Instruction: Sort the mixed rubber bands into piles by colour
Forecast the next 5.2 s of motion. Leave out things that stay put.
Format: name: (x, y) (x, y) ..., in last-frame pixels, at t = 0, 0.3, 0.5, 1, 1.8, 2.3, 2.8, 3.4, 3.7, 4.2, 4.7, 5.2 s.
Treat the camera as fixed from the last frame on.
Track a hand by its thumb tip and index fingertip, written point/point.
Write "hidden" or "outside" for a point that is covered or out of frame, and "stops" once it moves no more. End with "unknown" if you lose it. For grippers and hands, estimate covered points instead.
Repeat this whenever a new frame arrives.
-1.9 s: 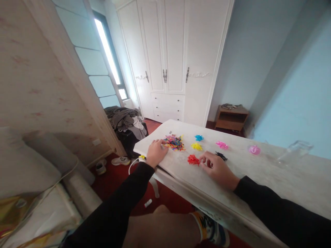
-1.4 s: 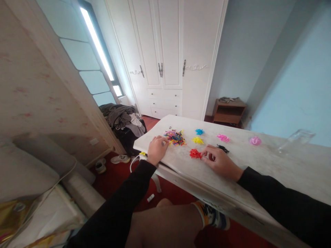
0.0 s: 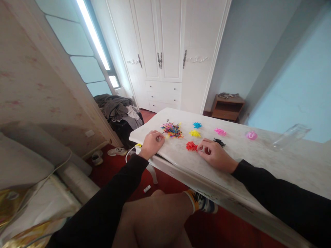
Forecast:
black rubber band: hidden hidden hidden hidden (180, 137) (190, 152) (192, 152) (192, 152) (193, 153) (193, 155) (193, 155) (199, 143)
yellow rubber band: hidden hidden hidden hidden (181, 137) (191, 152) (191, 152) hidden hidden hidden hidden (182, 147)
left hand: (162, 139)/(164, 139) (161, 137)/(163, 138) (163, 136)/(165, 136) (173, 137)/(176, 136) (178, 140)/(180, 139) (187, 152)/(189, 153) (188, 153)/(191, 155) (184, 154)/(191, 155) (188, 155)/(190, 155) (190, 155)/(191, 157) (190, 156)/(191, 158) (177, 145)/(179, 149)
right hand: (200, 152)/(198, 153) (200, 152)/(198, 153) (200, 152)/(198, 153) (200, 152)/(199, 154) (199, 151)/(198, 153) (194, 155)/(194, 155) (197, 155)/(197, 158) (198, 154)/(197, 157) (198, 154)/(197, 157) (197, 156)/(196, 157) (196, 155)/(196, 159) (205, 141)/(206, 145)

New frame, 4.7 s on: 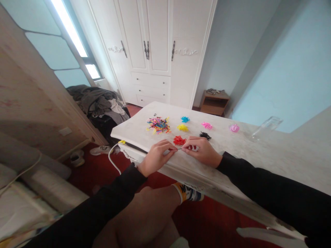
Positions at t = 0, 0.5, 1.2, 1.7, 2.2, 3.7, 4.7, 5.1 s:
black rubber band: (180, 149) (186, 137) (207, 127) (207, 137) (203, 137) hidden hidden hidden
yellow rubber band: hidden (169, 141) (167, 139) (167, 140) (173, 142) (192, 146) (201, 134) (189, 139)
red rubber band: hidden (170, 141) (166, 140) (167, 141) (172, 142) (189, 145) (176, 133) (184, 137)
left hand: (177, 150)/(178, 153) (164, 140)/(166, 144) (166, 141)/(167, 142) (165, 142)/(165, 138) (170, 144)/(170, 139) (189, 146)/(191, 148) (172, 135)/(176, 138) (179, 138)/(183, 140)
right hand: (183, 149)/(183, 153) (191, 135)/(192, 139) (207, 126)/(209, 129) (209, 135)/(209, 136) (207, 135)/(205, 134) (194, 147)/(193, 148) (202, 134)/(201, 139) (192, 139)/(191, 142)

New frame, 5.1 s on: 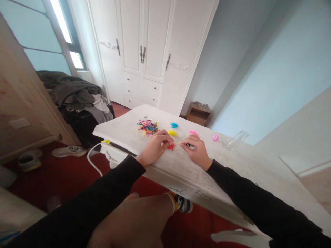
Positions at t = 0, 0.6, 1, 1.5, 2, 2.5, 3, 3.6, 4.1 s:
yellow rubber band: (178, 143) (175, 132) (172, 133) hidden hidden hidden hidden hidden hidden
red rubber band: (173, 141) (166, 133) (167, 135) (172, 145) (170, 144) (170, 144) (170, 143) (170, 138) (171, 142)
left hand: (169, 142)/(173, 144) (163, 141)/(166, 137) (163, 141)/(167, 138) (170, 146)/(173, 145) (166, 146)/(169, 146) (168, 148)/(171, 147) (166, 146)/(168, 149) (157, 139)/(160, 143) (166, 144)/(168, 146)
right hand: (181, 144)/(180, 147) (179, 131)/(178, 133) (181, 132)/(180, 135) (175, 146)/(173, 145) (174, 145)/(173, 148) (174, 145)/(172, 148) (174, 145)/(173, 149) (179, 137)/(179, 142) (175, 142)/(173, 144)

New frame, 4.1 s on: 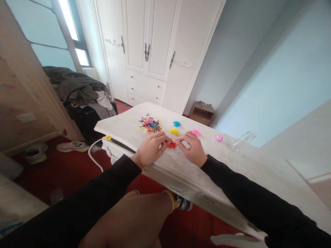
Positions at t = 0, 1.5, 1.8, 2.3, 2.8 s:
left hand: (168, 142)/(170, 144) (162, 137)/(164, 139) (161, 137)/(162, 139) (159, 137)/(160, 139) (144, 131)/(144, 130)

